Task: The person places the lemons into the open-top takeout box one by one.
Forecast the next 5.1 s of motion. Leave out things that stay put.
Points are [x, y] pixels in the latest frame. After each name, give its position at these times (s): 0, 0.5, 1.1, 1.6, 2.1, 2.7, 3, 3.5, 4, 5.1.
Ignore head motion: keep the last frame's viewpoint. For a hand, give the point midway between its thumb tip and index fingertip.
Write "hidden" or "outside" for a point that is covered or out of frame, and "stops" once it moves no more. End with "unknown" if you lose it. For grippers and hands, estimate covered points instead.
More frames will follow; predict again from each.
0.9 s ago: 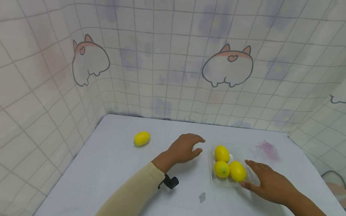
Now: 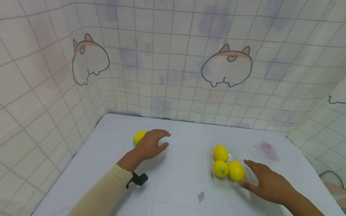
yellow lemon: [140, 137] [140, 137] [140, 137] [143, 137] [142, 138] [144, 144] [147, 144] [162, 141] [171, 143] [194, 146]
left hand: [169, 138] [156, 136] [145, 136] [143, 135] [142, 137] [145, 138] [148, 139] [160, 138] [170, 138] [193, 141]

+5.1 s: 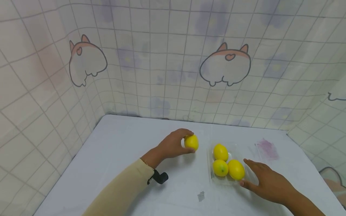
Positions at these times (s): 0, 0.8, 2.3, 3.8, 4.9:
yellow lemon: [191, 143] [209, 145] [230, 148] [235, 154] [233, 154]
left hand: [192, 141] [210, 144] [230, 147] [230, 151] [208, 139]

